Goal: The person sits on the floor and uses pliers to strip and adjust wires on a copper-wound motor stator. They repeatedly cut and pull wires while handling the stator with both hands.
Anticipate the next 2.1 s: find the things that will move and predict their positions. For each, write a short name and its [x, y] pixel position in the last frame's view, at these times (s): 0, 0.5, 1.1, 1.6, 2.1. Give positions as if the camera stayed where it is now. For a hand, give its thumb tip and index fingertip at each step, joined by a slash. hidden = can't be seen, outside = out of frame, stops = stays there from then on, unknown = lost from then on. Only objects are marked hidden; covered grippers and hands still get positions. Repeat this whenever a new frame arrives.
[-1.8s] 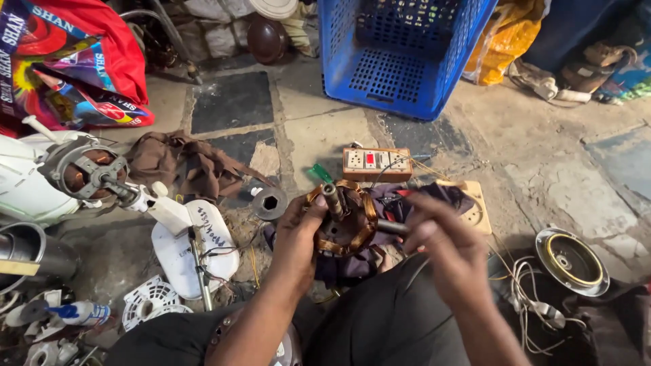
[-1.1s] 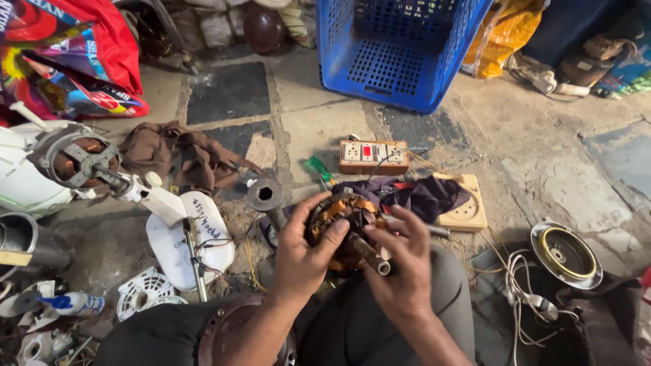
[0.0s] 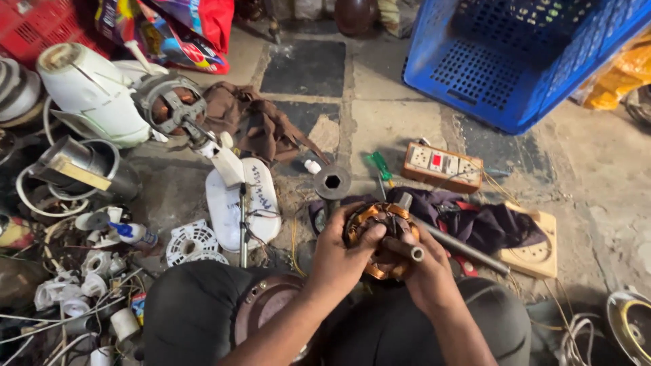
copper-wound motor stator with shaft: [382, 240] [396, 228] [334, 246] [346, 242] [333, 265]
left hand: [384, 228]/[369, 208] [374, 234]/[361, 207] [330, 240]/[357, 236] [321, 231]/[352, 235] [311, 257]/[335, 247]
right hand: [413, 236]/[396, 221] [420, 231]/[405, 217] [352, 264]/[360, 235] [366, 252]/[369, 245] [514, 276]/[512, 251]

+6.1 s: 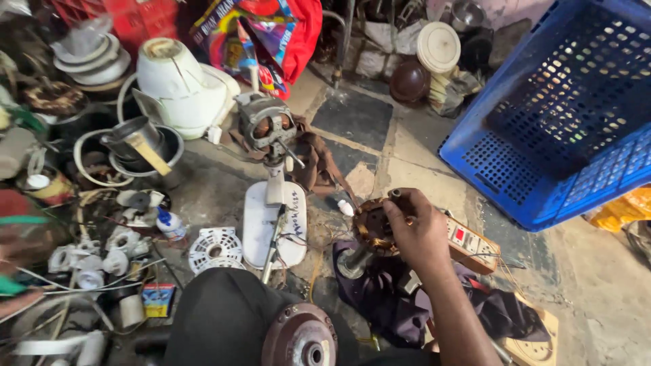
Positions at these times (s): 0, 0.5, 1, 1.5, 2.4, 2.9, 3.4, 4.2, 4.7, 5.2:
copper-wound motor stator with shaft: [380, 224] [382, 223] [380, 222] [392, 212] [396, 298] [354, 250] [342, 251] [339, 249] [331, 253] [326, 253]
green-handled long-nose pliers: [10, 277] [305, 258] outside [449, 363] [442, 332] outside outside [344, 344] [338, 350] [339, 349]
left hand: [56, 241]/[39, 235] [309, 274]/[296, 260] [382, 220]/[373, 182] [407, 214]/[391, 177] [377, 254]/[385, 259] [321, 222]/[327, 207] [292, 221]/[323, 210] [307, 234]/[309, 218] [289, 232]/[305, 226] [283, 232]/[299, 221]
right hand: [387, 204]/[398, 196] [393, 263]/[407, 223] [452, 356]/[431, 341] [451, 359]/[435, 343] [417, 318]/[421, 302] outside unknown

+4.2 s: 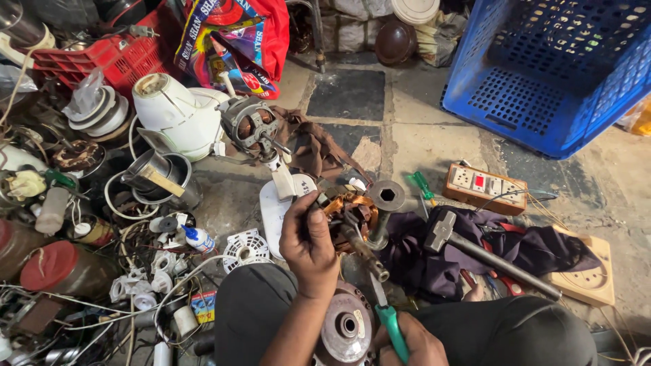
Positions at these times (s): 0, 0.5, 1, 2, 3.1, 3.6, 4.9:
copper-wound motor stator with shaft: [346, 220] [342, 226] [337, 227] [334, 232] [338, 243] [328, 230] [319, 241]
green-handled long-nose pliers: [384, 308] [377, 314] [375, 312] [364, 311] [371, 312] [386, 311] [369, 306]
left hand: [314, 213]/[314, 199] [299, 216]/[315, 208] [294, 218]/[308, 204] [290, 219]/[313, 210] [303, 222]/[312, 220] [285, 215]/[305, 208] [286, 220]/[302, 219]
right hand: [391, 350]/[386, 337] outside/[367, 341] [407, 364]/[392, 352] outside/[363, 344] outside/[380, 361] outside/[387, 330] [378, 362]/[361, 330]

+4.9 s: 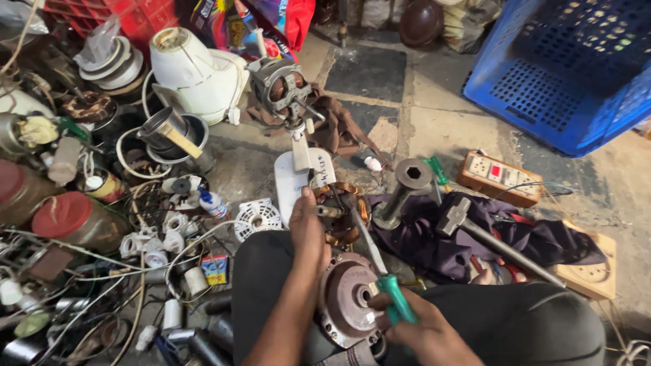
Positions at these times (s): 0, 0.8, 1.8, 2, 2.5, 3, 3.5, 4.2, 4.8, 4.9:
green-handled long-nose pliers: [386, 279] [365, 267] [354, 278] [355, 271] [376, 270] [357, 270] [354, 266] [408, 246] [379, 278] [361, 276]
left hand: [305, 190]/[321, 190] [302, 192]/[312, 190] [291, 196]/[315, 190] [291, 195]/[313, 190] [315, 196]/[314, 193] [295, 196]/[312, 194] [293, 196]/[312, 193] [314, 196]/[324, 201] [297, 196]/[314, 192] [293, 198]/[312, 192]
right hand: [392, 330]/[376, 300] [372, 315]/[368, 302] [380, 327]/[363, 313] [381, 320]/[367, 307] [386, 308]/[387, 288] [379, 318]/[357, 299] [383, 315]/[369, 303] [405, 284]/[402, 274] [417, 330]/[383, 309] [402, 326]/[372, 311]

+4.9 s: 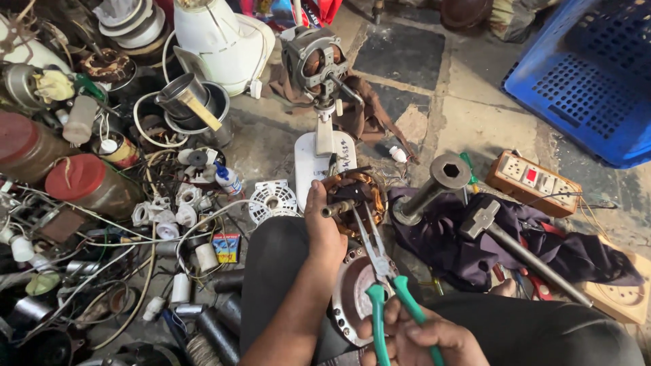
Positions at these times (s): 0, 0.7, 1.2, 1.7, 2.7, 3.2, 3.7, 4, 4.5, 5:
green-handled long-nose pliers: [384, 277] [378, 270] [373, 273] [381, 274] [384, 271] [387, 270] [389, 270] [399, 263] [398, 268] [384, 267]
right hand: [425, 336]/[393, 315] [403, 321]/[390, 310] [385, 322]/[372, 304] [384, 319]/[380, 296] [387, 316]/[379, 293] [388, 306]/[389, 277] [402, 316]/[396, 301] [403, 302]/[412, 271] [405, 304]/[403, 276] [400, 296]/[389, 298]

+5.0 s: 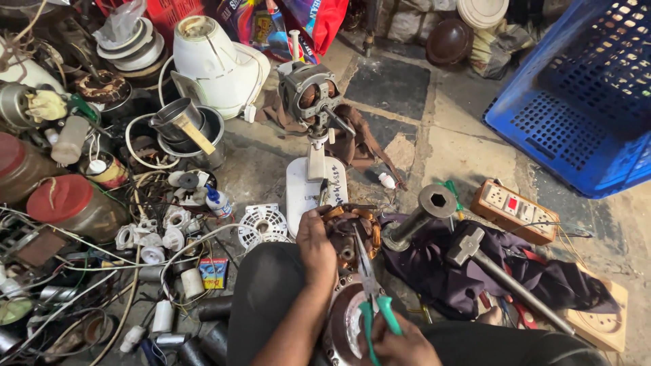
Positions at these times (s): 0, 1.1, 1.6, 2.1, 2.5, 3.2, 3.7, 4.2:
copper-wound motor stator with shaft: [350, 234] [365, 207] [363, 212] [366, 211] [369, 210] [370, 214] [372, 211] [380, 211]
green-handled long-nose pliers: [373, 295] [622, 299] [391, 288] [400, 283] [398, 285] [402, 281] [394, 277] [405, 276]
left hand: [313, 212]/[330, 210] [334, 180]/[343, 177] [330, 185]/[345, 185] [337, 185]/[348, 186] [336, 187]/[345, 182] [342, 186]/[353, 184] [358, 189]/[357, 186] [368, 199]/[366, 181]
right hand: [389, 325]/[379, 327] [599, 358]/[588, 324] [419, 345]/[397, 322] [433, 331]/[411, 314] [435, 345]/[414, 324] [436, 333]/[416, 316] [398, 317]/[389, 302] [403, 314]/[406, 289]

